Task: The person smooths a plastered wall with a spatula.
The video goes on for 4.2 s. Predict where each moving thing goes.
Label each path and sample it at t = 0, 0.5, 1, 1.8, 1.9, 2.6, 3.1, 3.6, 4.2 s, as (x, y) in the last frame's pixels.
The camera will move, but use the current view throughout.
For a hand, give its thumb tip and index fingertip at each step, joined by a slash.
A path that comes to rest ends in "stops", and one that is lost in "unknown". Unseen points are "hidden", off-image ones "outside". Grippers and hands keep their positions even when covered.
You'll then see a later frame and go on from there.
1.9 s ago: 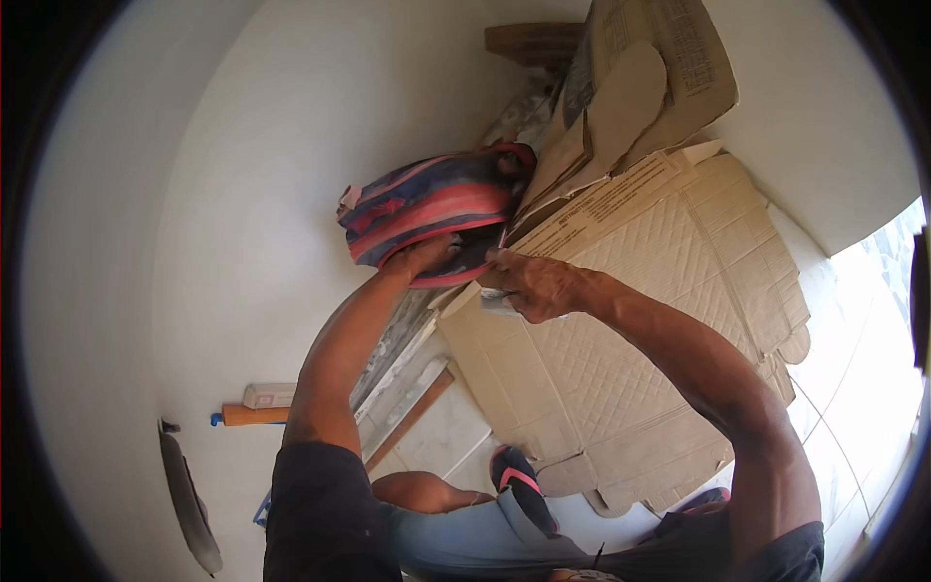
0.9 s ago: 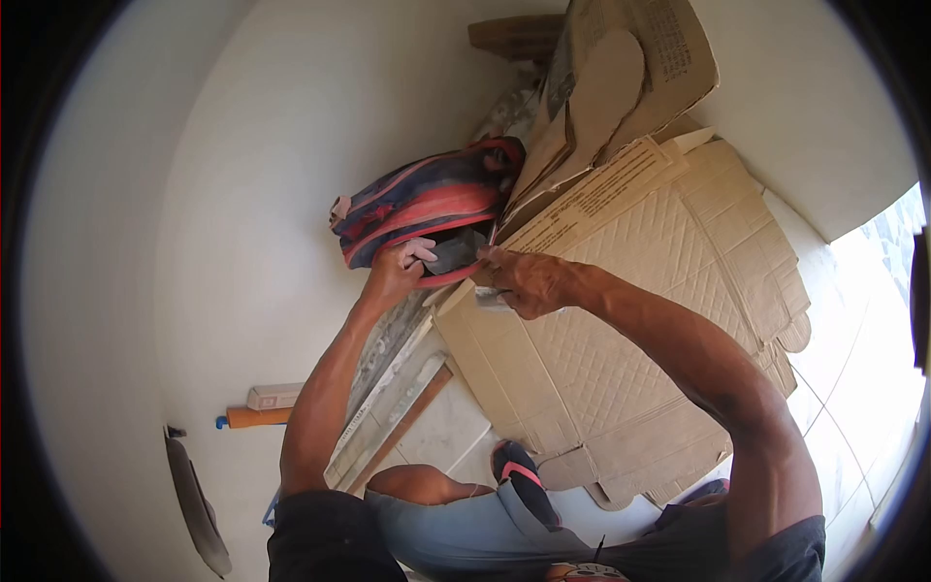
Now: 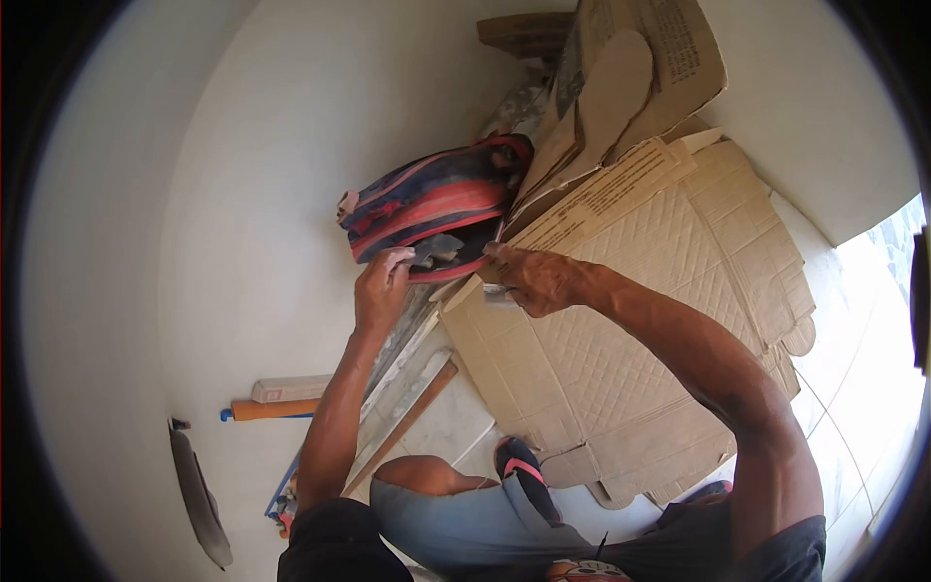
red and navy backpack: (435, 201) (431, 211) (433, 208) (433, 186) (433, 188) (471, 183) (449, 185) (487, 163) hidden
flat metal spatula blade: (499, 294) (498, 295) (496, 295) (503, 279) (504, 276) (473, 234) (476, 226) (478, 224) hidden
dark gray sandpaper piece: (435, 252) (363, 322) (365, 323) (505, 246) (516, 233) (525, 149) hidden hidden hidden
left hand: (402, 267)/(407, 255) (347, 291)/(356, 298) (384, 282)/(381, 284) (522, 196)/(501, 199) (523, 185)/(513, 179) (539, 130)/(530, 119) (531, 109)/(528, 110) (547, 104)/(543, 102) (657, 108)/(640, 106)
right hand: (516, 293)/(491, 273) (514, 289)/(485, 272) (513, 291)/(483, 273) (528, 273)/(510, 249) (521, 274)/(508, 253) (502, 238)/(497, 232) (497, 226)/(494, 217) (501, 236)/(483, 214) (580, 269)/(572, 244)

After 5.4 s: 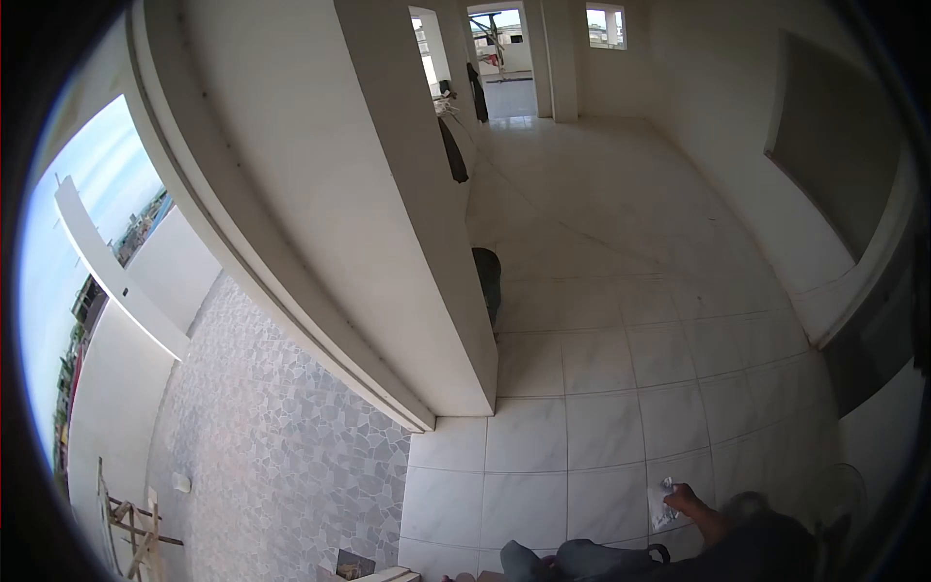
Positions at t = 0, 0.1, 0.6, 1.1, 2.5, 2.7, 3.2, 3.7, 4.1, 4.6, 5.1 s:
flat metal spatula blade: (662, 505) (648, 482) (667, 409) hidden hidden (634, 141) (608, 133) (599, 124) (549, 81) (527, 66) (518, 62)
dark gray sandpaper piece: hidden hidden hidden (523, 359) (569, 142) (559, 148) (544, 116) (533, 95) (525, 80) (520, 66) (512, 64)
left hand: (444, 577)/(447, 580) (444, 572)/(446, 573) (483, 481)/(476, 490) (524, 347)/(515, 354) (571, 140)/(570, 144) (560, 145)/(559, 148) (547, 136)/(546, 139) (532, 93)/(532, 96) (524, 79)/(523, 81) (519, 65)/(520, 67) (511, 63)/(511, 65)
right hand: (660, 494)/(661, 489) (652, 479)/(653, 473) (671, 404)/(674, 402) (678, 430)/(679, 429) (651, 182)/(652, 185) (635, 140)/(636, 140) (610, 132)/(612, 133) (596, 123)/(597, 125) (549, 80)/(550, 82) (528, 64)/(528, 66) (518, 61)/(517, 63)

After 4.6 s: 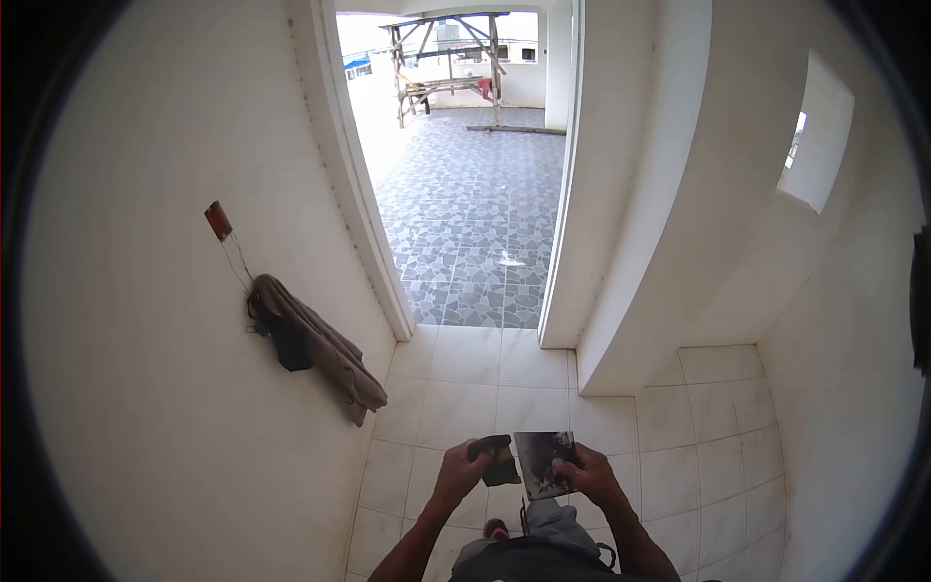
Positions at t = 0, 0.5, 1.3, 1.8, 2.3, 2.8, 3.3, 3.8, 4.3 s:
flat metal spatula blade: (544, 463) (508, 270) (466, 160) (458, 140) (468, 143) (478, 125) (486, 113) (486, 112) (491, 124)
dark gray sandpaper piece: (496, 460) (475, 277) (452, 161) (446, 140) (433, 126) (451, 107) (445, 104) (445, 94) hidden
left hand: (492, 452)/(494, 447) (471, 270)/(473, 273) (452, 156)/(453, 161) (446, 136)/(447, 140) (433, 124)/(434, 126) (451, 105)/(453, 108) (445, 102)/(446, 105) (446, 93)/(447, 95) (440, 119)/(439, 121)
right hand: (554, 465)/(554, 455) (510, 266)/(507, 267) (465, 160)/(469, 162) (460, 140)/(461, 141) (471, 143)/(473, 145) (514, 172)/(514, 174) (487, 112)/(488, 113) (487, 111)/(488, 112) (493, 123)/(494, 124)

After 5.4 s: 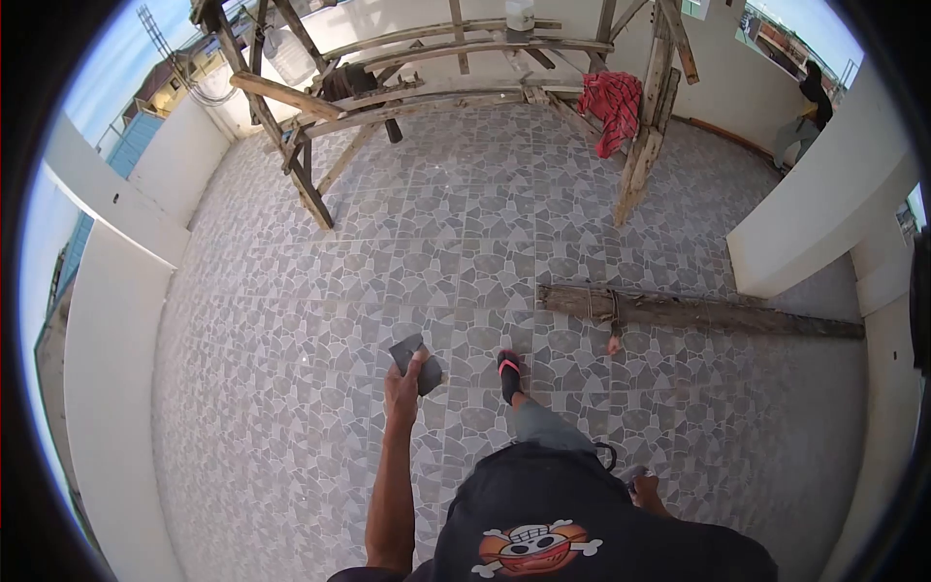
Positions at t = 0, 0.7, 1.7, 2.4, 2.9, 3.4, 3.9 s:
flat metal spatula blade: (631, 479) (529, 169) (559, 85) (570, 82) (547, 74) (547, 66) (543, 60)
dark gray sandpaper piece: (417, 364) (414, 115) (526, 54) (566, 74) stops
left hand: (416, 355)/(420, 353) (414, 120)/(417, 111) (518, 56)/(525, 56) (558, 74)/(567, 72) stops
right hand: (631, 490)/(634, 486) (540, 162)/(539, 165) (562, 81)/(565, 87) (571, 78)/(578, 89) (545, 70)/(553, 80) (541, 63)/(552, 72) (539, 58)/(553, 68)

